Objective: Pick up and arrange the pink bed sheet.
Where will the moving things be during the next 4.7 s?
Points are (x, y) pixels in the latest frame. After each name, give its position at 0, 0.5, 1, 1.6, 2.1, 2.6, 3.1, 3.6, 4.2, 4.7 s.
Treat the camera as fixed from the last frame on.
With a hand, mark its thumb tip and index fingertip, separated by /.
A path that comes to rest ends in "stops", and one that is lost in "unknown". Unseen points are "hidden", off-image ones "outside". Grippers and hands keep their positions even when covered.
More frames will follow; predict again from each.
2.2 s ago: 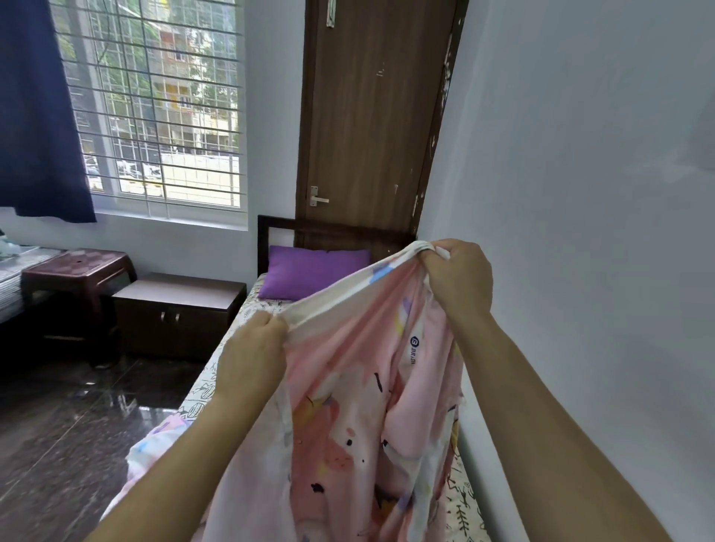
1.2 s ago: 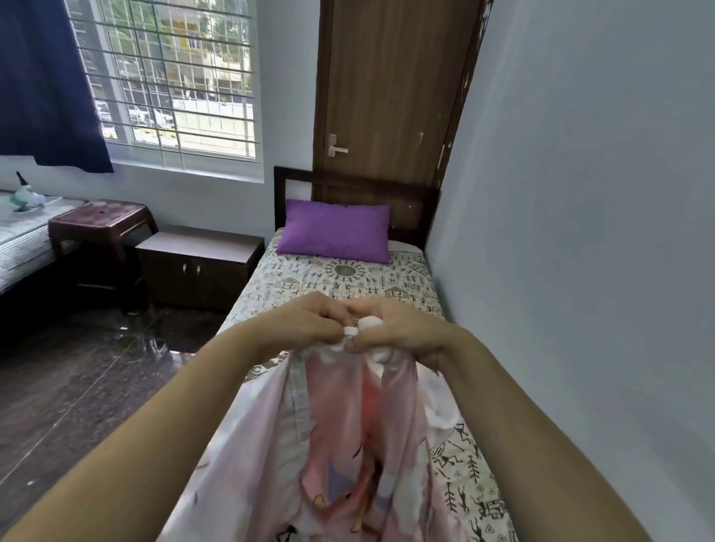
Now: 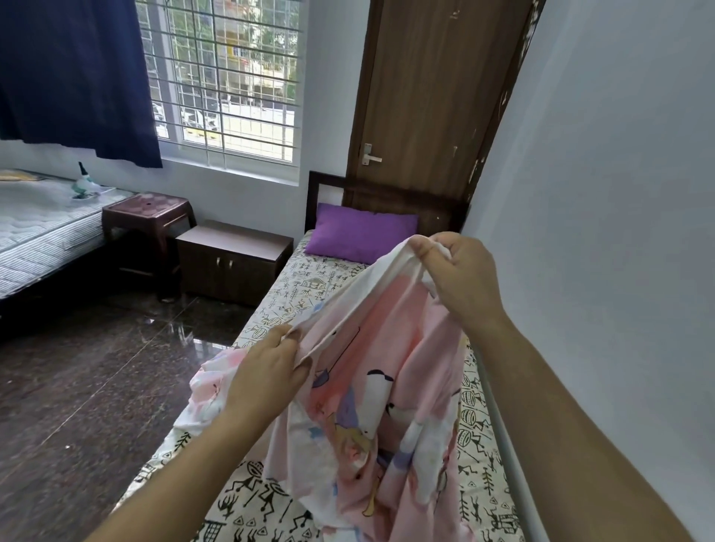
pink cartoon-print bed sheet: (363, 402) (353, 394) (370, 405) (375, 401) (384, 397) (385, 394) (396, 387) (403, 380) (407, 392) (395, 418)
left hand: (301, 360)/(292, 336) (261, 280)/(272, 275) (261, 326)/(272, 323) (260, 349)/(252, 344) (297, 436)/(306, 423) (331, 424)/(317, 399) (344, 422)/(340, 420) (357, 408)/(346, 393) (335, 334)/(317, 352) (300, 380)/(303, 378)
right hand: (417, 234)/(440, 272) (461, 255)/(464, 287) (494, 251)/(497, 285) (512, 252)/(511, 283) (498, 231)/(500, 256) (484, 223)/(488, 248) (487, 236)/(496, 262) (501, 223)/(512, 251) (526, 255)/(523, 278) (532, 282)/(533, 301)

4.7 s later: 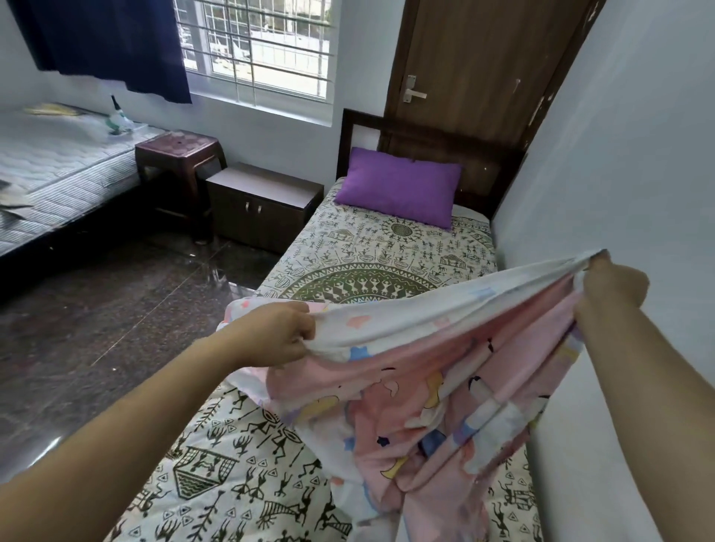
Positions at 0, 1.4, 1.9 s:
pink cartoon-print bed sheet: (408, 397) (320, 422) (331, 442)
left hand: (303, 345)/(307, 342) (337, 318)/(387, 292) (333, 327)/(319, 343)
right hand: (605, 251)/(600, 275) (350, 332)/(358, 356) (358, 335)/(362, 350)

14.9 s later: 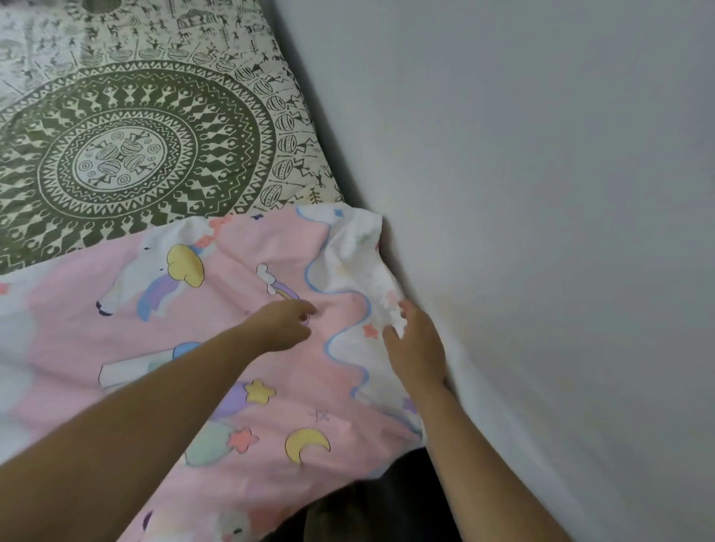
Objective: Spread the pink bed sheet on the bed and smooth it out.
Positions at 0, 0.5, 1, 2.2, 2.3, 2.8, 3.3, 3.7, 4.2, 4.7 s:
pink cartoon-print bed sheet: (190, 346) (244, 328) (236, 293) (245, 297) (240, 295) (221, 308) (195, 362) (180, 378) (164, 394) (134, 416)
left hand: (302, 317)/(312, 297) (254, 233)/(250, 194) (248, 198)/(244, 184) (230, 199)/(217, 205) (216, 192)/(209, 199) (320, 299)/(310, 278) (347, 443)/(330, 387) (378, 499)/(379, 425) (244, 460)/(202, 443) outside/(131, 511)
right hand: (387, 315)/(398, 294) (348, 217)/(350, 221) (359, 164)/(362, 163) (337, 193)/(346, 187) (328, 193)/(337, 182) (327, 279)/(335, 257) (386, 384)/(407, 361) (432, 393)/(432, 373) (357, 431)/(368, 387) (228, 501)/(231, 439)

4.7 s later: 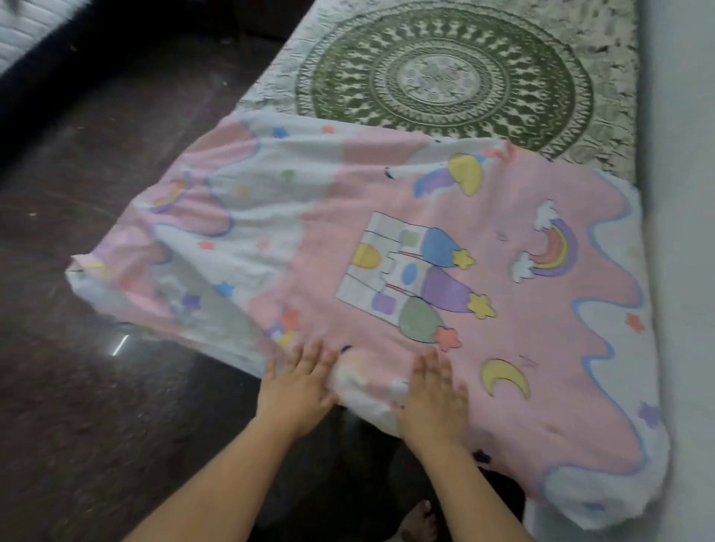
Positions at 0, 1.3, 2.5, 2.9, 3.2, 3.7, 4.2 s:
pink cartoon-print bed sheet: (374, 274) (231, 208) (189, 204) (239, 184) (255, 181) (222, 133) (253, 172)
left hand: (334, 386)/(332, 340) (47, 267)/(55, 264) (16, 256)/(16, 262) (153, 152)/(175, 154) (191, 136)/(213, 143) (204, 124)/(226, 127) (233, 126)/(258, 130)
right hand: (396, 395)/(423, 349) (147, 266)/(189, 238) (44, 280)/(60, 277) unknown

